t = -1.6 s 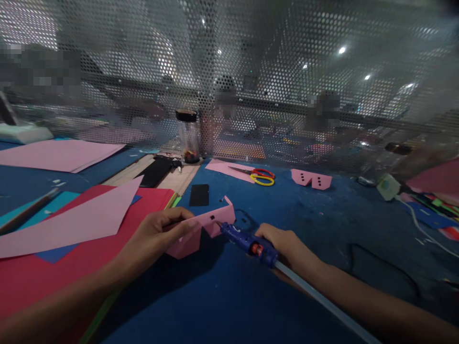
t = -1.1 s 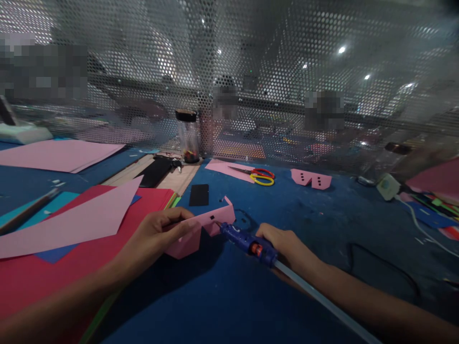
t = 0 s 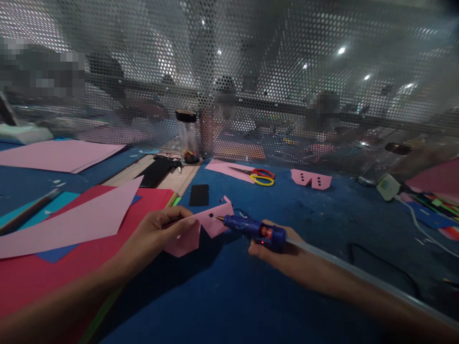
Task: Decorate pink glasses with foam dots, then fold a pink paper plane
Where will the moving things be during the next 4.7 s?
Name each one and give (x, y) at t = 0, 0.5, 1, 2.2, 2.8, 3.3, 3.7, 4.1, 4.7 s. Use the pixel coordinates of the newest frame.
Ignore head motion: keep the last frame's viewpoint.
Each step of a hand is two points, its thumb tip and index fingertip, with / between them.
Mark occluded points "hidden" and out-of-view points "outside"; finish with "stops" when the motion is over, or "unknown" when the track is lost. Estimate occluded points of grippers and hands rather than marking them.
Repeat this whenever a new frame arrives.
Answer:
pink paper glasses: (200, 223) (193, 210) (184, 198) (187, 202) (195, 216) (198, 223) (199, 225) stops
blue hot glue gun: (257, 230) (266, 212) (253, 237) (251, 238) (259, 241) (256, 249) (255, 251) stops
left hand: (199, 220)/(193, 232) (189, 207)/(185, 216) (179, 198)/(179, 202) (183, 201)/(181, 207) (191, 212)/(186, 223) (195, 219)/(188, 231) (197, 221)/(191, 231) stops
right hand: (250, 248)/(256, 248) (255, 229)/(259, 231) (253, 253)/(257, 255) (252, 255)/(261, 260) (262, 254)/(259, 248) (272, 258)/(253, 249) stops

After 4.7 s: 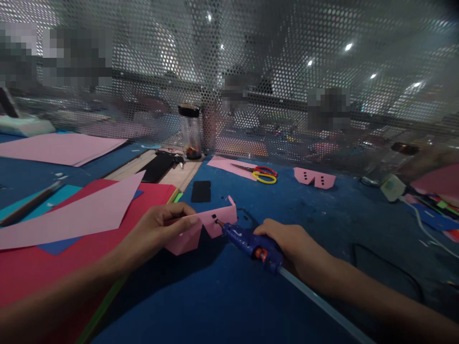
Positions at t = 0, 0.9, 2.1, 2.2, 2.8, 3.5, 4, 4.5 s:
right hand: (275, 257)/(253, 244) (270, 257)/(252, 247) stops

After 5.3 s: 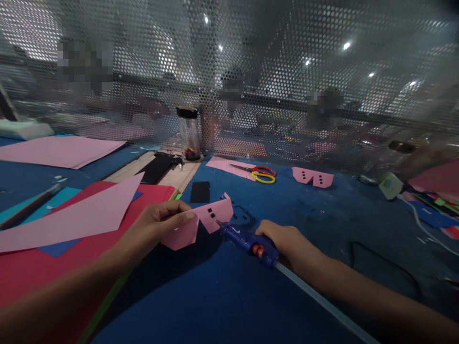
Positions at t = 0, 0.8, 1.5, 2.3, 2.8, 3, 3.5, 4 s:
pink paper glasses: (198, 219) (195, 210) (182, 191) (184, 194) (185, 194) (186, 196) (196, 210) (198, 212)
blue hot glue gun: (252, 245) (265, 218) (264, 214) (261, 218) (263, 216) (265, 215) (259, 226) (256, 231)
small black foam dot: (212, 215) (208, 206) (191, 186) (194, 189) (195, 189) (196, 191) (210, 205) (212, 208)
small black foam dot: hidden hidden hidden (235, 216) (235, 214) (233, 210) (218, 210) (217, 211)
left hand: (198, 212)/(193, 225) (192, 207)/(187, 217) (174, 189)/(173, 196) (179, 193)/(178, 199) (179, 195)/(178, 200) (183, 196)/(180, 202) (191, 210)/(189, 217) (193, 211)/(190, 220)
right hand: (267, 256)/(257, 247) (256, 238)/(255, 234) (262, 229)/(263, 231) (265, 232)/(259, 223) (266, 231)/(261, 225) (264, 231)/(262, 231) (256, 245)/(263, 242) (255, 246)/(260, 242)

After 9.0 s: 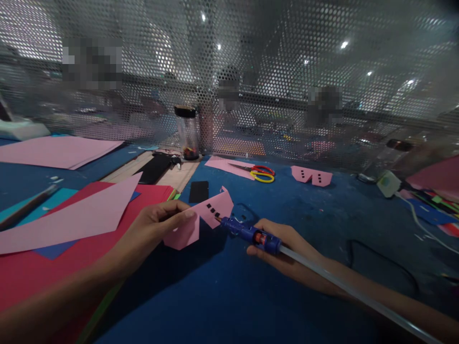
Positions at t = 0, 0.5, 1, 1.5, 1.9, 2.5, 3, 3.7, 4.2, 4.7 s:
pink paper glasses: (199, 215) (199, 215) (204, 221) (222, 244) (208, 224) (202, 219) (202, 220) (202, 220) (203, 221) (199, 216)
blue hot glue gun: (252, 234) (252, 234) (275, 203) (265, 202) (274, 199) (252, 247) (252, 246) (255, 242) (261, 231) (256, 233)
small black foam dot: (212, 210) (212, 210) (217, 216) (238, 239) (223, 220) (216, 213) (216, 214) (215, 214) (218, 215) (214, 211)
small black foam dot: (217, 215) (217, 214) (222, 221) (242, 247) (228, 226) (221, 218) (220, 220) (221, 219) (223, 221) (219, 216)
left hand: (195, 211)/(190, 224) (195, 212)/(190, 224) (200, 217)/(197, 227) (220, 236)/(213, 245) (206, 222)/(201, 230) (198, 215)/(193, 227) (198, 217)/(195, 229) (198, 217)/(194, 227) (199, 217)/(195, 227) (194, 214)/(191, 224)
right hand: (251, 252)/(258, 247) (251, 251)/(259, 246) (261, 219)/(259, 214) (252, 223)/(249, 213) (259, 218)/(255, 210) (249, 270)/(257, 267) (250, 267)/(265, 269) (251, 264)/(256, 258) (253, 250)/(253, 243) (253, 255)/(252, 249)

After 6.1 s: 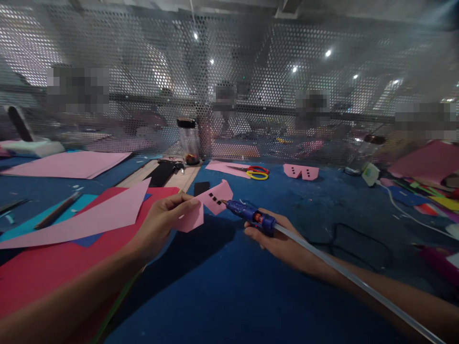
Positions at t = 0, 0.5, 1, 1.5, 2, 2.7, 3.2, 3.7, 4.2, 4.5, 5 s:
pink paper glasses: (204, 204) (216, 223) (221, 227) (230, 213) (230, 213) (225, 204) (226, 205) stops
blue hot glue gun: (250, 215) (263, 200) (259, 202) (268, 192) (267, 191) (255, 211) (242, 225) stops
small black foam dot: (214, 199) (229, 220) (235, 226) (241, 213) (242, 214) (240, 207) stops
small black foam dot: (219, 203) (232, 225) (238, 231) (244, 219) (245, 220) (243, 211) stops
left hand: (199, 202)/(198, 210) (214, 217)/(209, 227) (214, 219)/(213, 226) (206, 210)/(207, 211) (207, 211)/(206, 213) (205, 206)/(204, 213) (206, 207)/(207, 214) (207, 209)/(207, 217) stops
right hand: (248, 228)/(248, 228) (255, 213)/(252, 204) (254, 213)/(252, 210) (257, 205)/(255, 203) (257, 204)/(255, 204) (248, 223)/(246, 221) (240, 243)/(251, 242) (240, 244)/(248, 244) (240, 245)/(248, 243) (240, 246)/(249, 243) (240, 246)/(253, 244)

